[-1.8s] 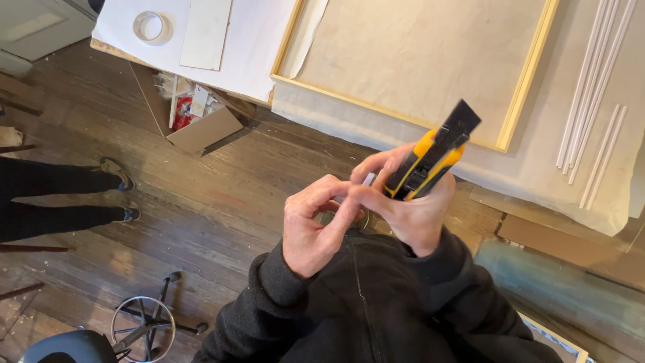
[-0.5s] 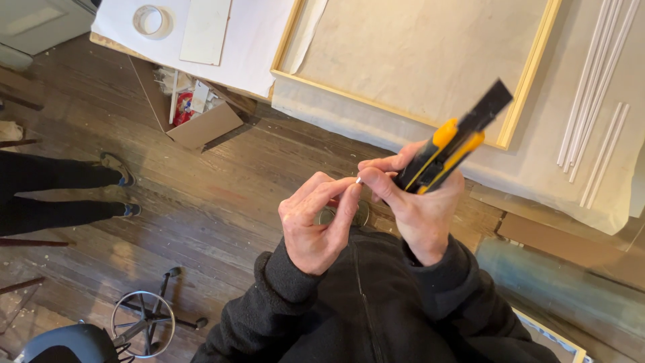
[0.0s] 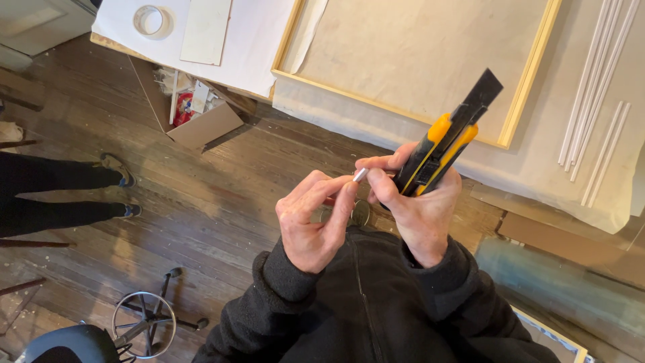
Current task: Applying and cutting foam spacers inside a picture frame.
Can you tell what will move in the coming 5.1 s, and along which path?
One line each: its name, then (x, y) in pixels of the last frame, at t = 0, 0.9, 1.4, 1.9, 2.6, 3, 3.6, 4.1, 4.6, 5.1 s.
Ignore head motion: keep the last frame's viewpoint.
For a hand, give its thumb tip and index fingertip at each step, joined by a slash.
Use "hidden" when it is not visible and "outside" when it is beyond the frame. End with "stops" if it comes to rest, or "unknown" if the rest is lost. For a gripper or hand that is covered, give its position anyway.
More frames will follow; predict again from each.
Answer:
yellow and black utility knife: (445, 141) (436, 141) (445, 146) (447, 157) (451, 143) (453, 147) (452, 150) (451, 158) (440, 145) (453, 150)
long white foam spacer strip: (359, 176) (354, 174) (361, 182) (361, 187) (369, 185) (367, 187) (379, 188) (372, 190) (376, 193) (376, 187)
left hand: (354, 190)/(356, 182) (351, 188)/(353, 182) (355, 195)/(362, 197) (362, 196)/(367, 196) (362, 198)/(368, 203) (367, 197)/(371, 198) (370, 197)/(379, 206) (372, 195)/(378, 199) (371, 197)/(378, 206) (368, 196)/(375, 206)
right hand: (374, 179)/(393, 167) (370, 178)/(389, 169) (372, 180)/(393, 169) (364, 182)/(395, 170) (381, 186)/(405, 173) (373, 178)/(399, 169) (398, 182)/(410, 176) (381, 181)/(406, 180) (381, 179)/(399, 173) (390, 184)/(409, 178)

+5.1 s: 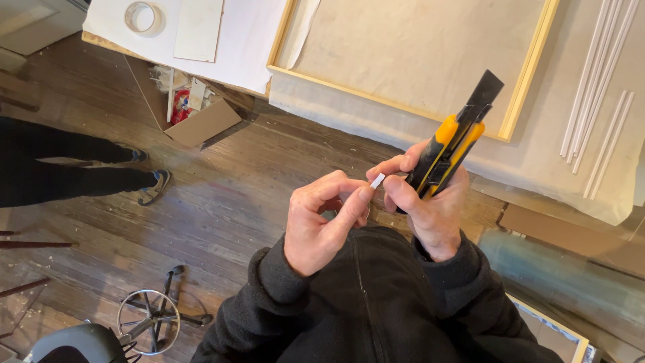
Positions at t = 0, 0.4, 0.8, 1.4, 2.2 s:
yellow and black utility knife: (453, 142) (450, 142) (455, 141) (463, 161) (468, 153)
long white foam spacer strip: (376, 182) (370, 184) (377, 180) (356, 201) (382, 177)
left hand: (368, 190)/(375, 200) (372, 189)/(377, 189) (372, 187)/(378, 190) (388, 182)/(388, 176) (379, 171)/(382, 171)
right hand: (390, 178)/(409, 171) (381, 173)/(410, 162) (389, 173)/(412, 167) (391, 181)/(419, 182) (397, 172)/(426, 176)

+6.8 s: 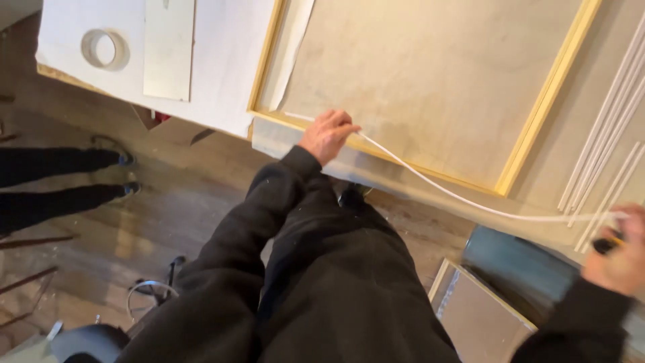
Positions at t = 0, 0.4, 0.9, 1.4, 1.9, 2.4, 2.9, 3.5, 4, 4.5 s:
yellow and black utility knife: (608, 242) (578, 202) (581, 206) (551, 196) (545, 186) (545, 191) (555, 195) (560, 206) (559, 207) (558, 193)
long white foam spacer strip: (443, 189) (417, 158) (397, 157) (381, 149) (388, 147) (380, 138) (387, 137) (376, 136) stops
left hand: (348, 132)/(359, 128) (327, 133)/(336, 131) (321, 134)/(327, 131) (318, 144)/(327, 143) (352, 153)/(362, 146) (418, 170)/(431, 164) (464, 174)/(464, 174) (494, 182)/(491, 185) (495, 183)/(492, 186) (495, 178)/(490, 178)
right hand: (631, 219)/(633, 212) (554, 199)/(566, 196) (546, 201)/(560, 204) (520, 201)/(539, 197) (511, 190)/(529, 193) (517, 195)/(529, 196) (528, 198)/(539, 202) (527, 204)/(539, 210) (527, 205)/(537, 211) (524, 196)/(531, 194)

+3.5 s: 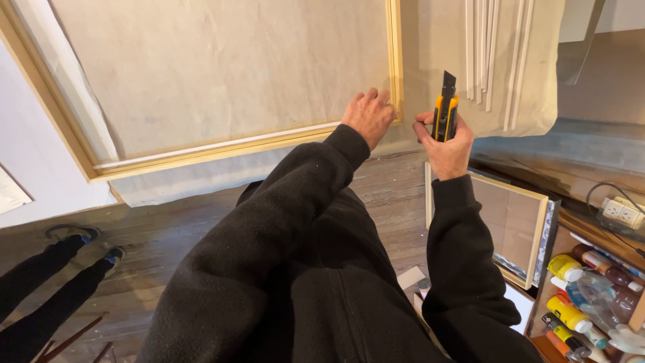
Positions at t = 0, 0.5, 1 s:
yellow and black utility knife: (445, 109) (446, 110) (432, 102)
right hand: (417, 123)/(429, 125) (417, 124)/(428, 126) (405, 121)/(410, 117)

